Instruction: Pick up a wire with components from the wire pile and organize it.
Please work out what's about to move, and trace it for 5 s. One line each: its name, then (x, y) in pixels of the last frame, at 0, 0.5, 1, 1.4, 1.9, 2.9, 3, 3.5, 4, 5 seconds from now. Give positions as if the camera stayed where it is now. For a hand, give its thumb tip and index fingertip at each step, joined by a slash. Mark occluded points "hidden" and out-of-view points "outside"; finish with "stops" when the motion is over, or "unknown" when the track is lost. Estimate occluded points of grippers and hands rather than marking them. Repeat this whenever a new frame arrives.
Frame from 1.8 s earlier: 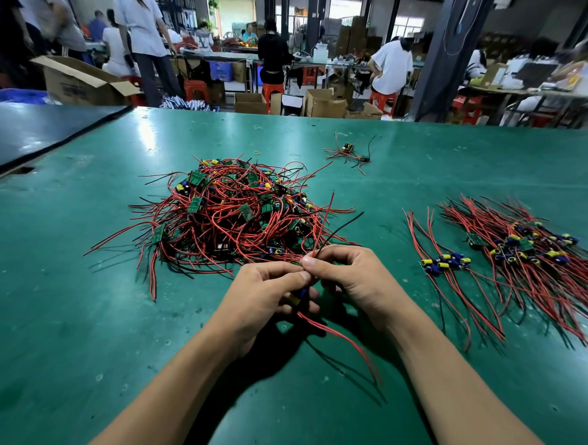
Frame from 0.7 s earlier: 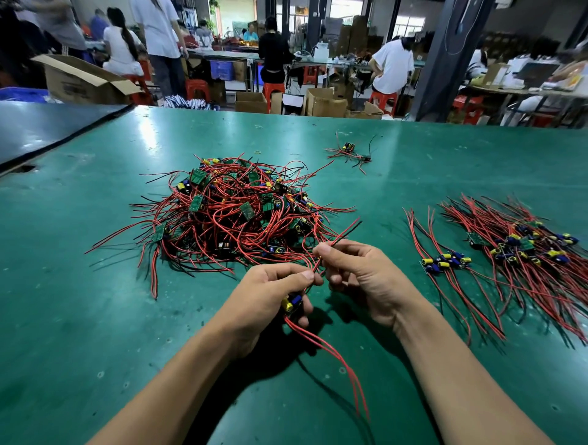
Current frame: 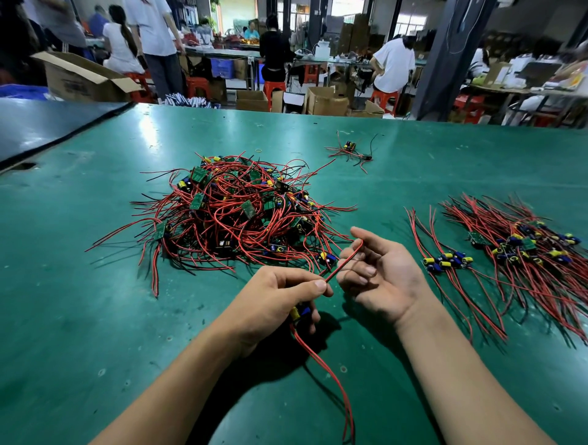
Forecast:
small circuit board with red and black wires: (300, 312) (296, 312) (294, 308) (294, 263) (301, 248) (315, 282) (316, 285) (310, 279) (309, 297) (306, 301)
left hand: (324, 286)/(331, 297) (315, 278)/(320, 291) (314, 275)/(319, 286) (280, 232)/(288, 237) (278, 239)/(282, 236) (313, 277)/(324, 272) (314, 280)/(325, 274) (308, 275)/(325, 271) (314, 279)/(326, 282) (316, 282)/(321, 292)
right hand: (350, 231)/(358, 245) (358, 220)/(357, 235) (364, 212)/(350, 233) (294, 283)/(300, 280) (305, 241)/(296, 265) (310, 268)/(301, 261) (308, 270)/(303, 262) (310, 249)/(320, 247) (304, 270)/(310, 258) (330, 246)/(325, 241)

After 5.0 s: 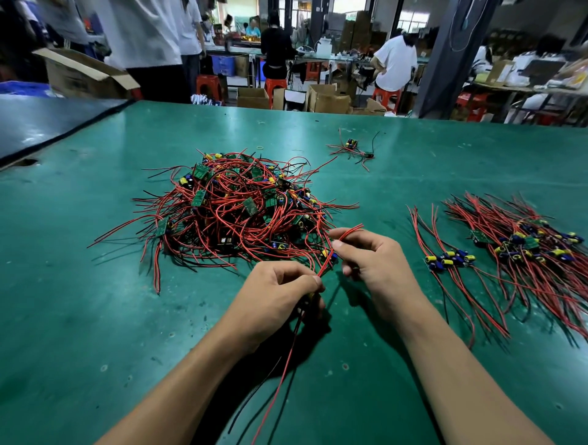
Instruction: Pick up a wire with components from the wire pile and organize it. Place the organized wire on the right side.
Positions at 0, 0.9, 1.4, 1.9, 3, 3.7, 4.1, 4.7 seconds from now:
small circuit board with red and black wires: (308, 299) (308, 299) (304, 303) (299, 287) (382, 259) (423, 259) stops
small circuit board with red and black wires: (329, 255) (329, 255) (329, 255) (329, 255) (329, 255) (329, 255) (322, 261) (355, 239)
left hand: (318, 279)/(322, 290) (323, 275)/(326, 290) (326, 277)/(329, 293) (292, 236)/(320, 262) (317, 285)/(308, 276) (305, 279)/(295, 284) (300, 273)/(290, 279) (294, 265)/(285, 275)
right hand: (332, 244)/(327, 239) (342, 238)/(333, 235) (353, 230)/(343, 231) (351, 218)/(339, 234) (358, 249)/(361, 244) (366, 252)/(375, 244) (323, 253)/(331, 256) (349, 241)/(353, 238)

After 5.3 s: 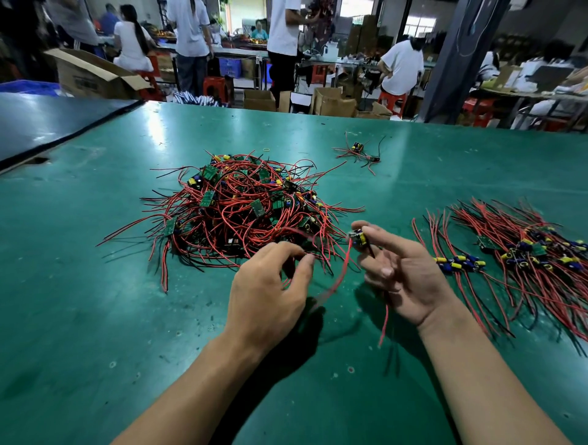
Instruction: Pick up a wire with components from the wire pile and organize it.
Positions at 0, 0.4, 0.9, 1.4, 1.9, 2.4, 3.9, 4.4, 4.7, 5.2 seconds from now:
small circuit board with red and black wires: (357, 238) (335, 260) (324, 248) (325, 273) (321, 286) (313, 299) (308, 300) (312, 307) (311, 304) (307, 311)
left hand: (311, 255)/(306, 262) (328, 267)/(328, 266) (315, 257)/(319, 259) (324, 265)/(328, 265) (326, 283)/(332, 280) (324, 279)/(328, 287) (323, 276)/(329, 289) (331, 286)/(331, 301) (326, 280)/(328, 295) (331, 291)/(330, 305)
right hand: (363, 235)/(353, 228) (338, 253)/(336, 246) (330, 253)/(318, 237) (323, 254)/(323, 262) (321, 265)/(327, 266) (318, 266)/(324, 271) (319, 246)/(311, 260) (354, 233)/(348, 239) (332, 237)/(320, 254) (366, 224)/(354, 246)

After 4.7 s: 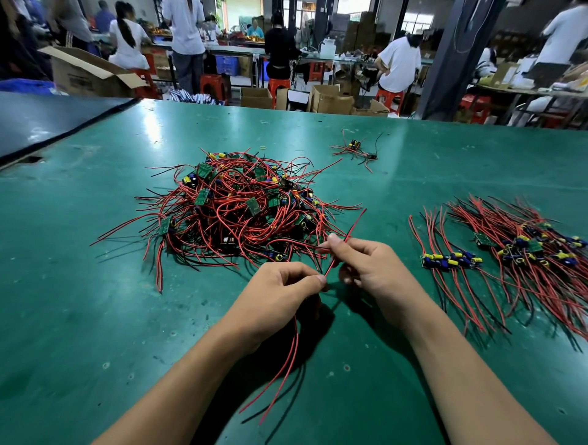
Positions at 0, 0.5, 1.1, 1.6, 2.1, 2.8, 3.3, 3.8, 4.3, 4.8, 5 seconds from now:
small circuit board with red and black wires: (306, 302) (302, 309) (304, 277) (277, 247) (270, 232) (298, 240) (335, 262) (335, 291) (309, 298) stops
left hand: (323, 278)/(325, 293) (328, 289)/(327, 303) (322, 256)/(322, 263) (274, 227)/(277, 229) (265, 222)/(261, 220) (303, 246)/(295, 232) (315, 255)/(322, 245) (331, 276)/(338, 277) (329, 280)/(320, 287) (319, 270)/(322, 277) (320, 273)/(323, 280)
right hand: (328, 234)/(317, 251) (363, 221)/(351, 243) (375, 207)/(349, 237) (358, 214)/(356, 252) (346, 220)/(343, 258) (329, 222)/(323, 248) (349, 214)/(339, 239) (320, 239)/(312, 257) (313, 249)/(304, 268) (317, 244)/(323, 271) (312, 250)/(325, 272)

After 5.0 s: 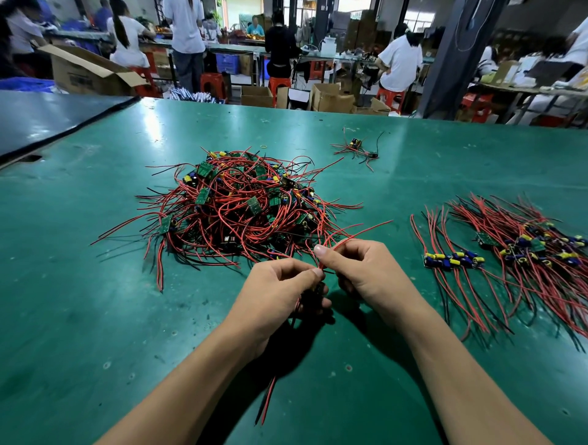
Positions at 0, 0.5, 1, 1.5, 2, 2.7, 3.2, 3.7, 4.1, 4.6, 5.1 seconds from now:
small circuit board with red and black wires: (311, 297) (313, 308) (313, 303) (311, 308) (313, 297) (312, 306) (310, 311) (314, 297) (321, 273) (335, 275) (396, 261)
left hand: (321, 272)/(324, 279) (328, 289)/(333, 299) (327, 283)/(329, 288) (325, 280)/(328, 286) (326, 273)/(332, 282) (328, 278)/(331, 290) (331, 284)/(331, 296) (326, 263)/(332, 279) (286, 228)/(322, 252) (289, 232)/(312, 241) (314, 269)/(317, 273)
right hand: (314, 249)/(326, 272) (303, 261)/(308, 282) (334, 230)/(326, 247) (341, 220)/(323, 248) (323, 234)/(305, 257) (351, 224)/(331, 243) (355, 225)/(339, 244) (385, 218)/(363, 228) (325, 239)/(341, 258) (325, 263)/(334, 258) (384, 248)/(385, 244)

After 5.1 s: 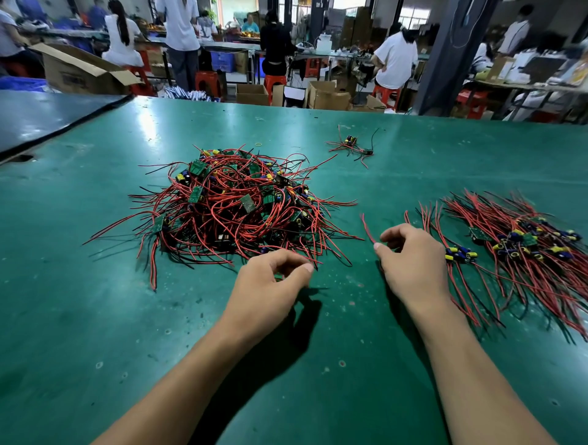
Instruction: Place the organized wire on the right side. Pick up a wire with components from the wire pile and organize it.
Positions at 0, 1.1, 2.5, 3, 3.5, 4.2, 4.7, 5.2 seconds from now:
small circuit board with red and black wires: (390, 257) (408, 254) (414, 251) stops
small circuit board with red and black wires: hidden hidden (328, 238) (314, 253) (324, 265) (313, 292) (310, 300) (314, 307)
left hand: (308, 266)/(311, 270) (287, 275)/(293, 263) (280, 233)/(301, 268) (318, 259)/(320, 260) (323, 282)/(331, 275) (317, 280)/(337, 286) (317, 269)/(324, 286) (327, 278)/(332, 299)
right hand: (378, 244)/(379, 240) (365, 242)/(364, 245) (331, 237)/(324, 231) (313, 241)/(300, 242) (322, 229)/(315, 246) (309, 232)/(310, 262) (302, 245)/(297, 265) (331, 221)/(328, 255)

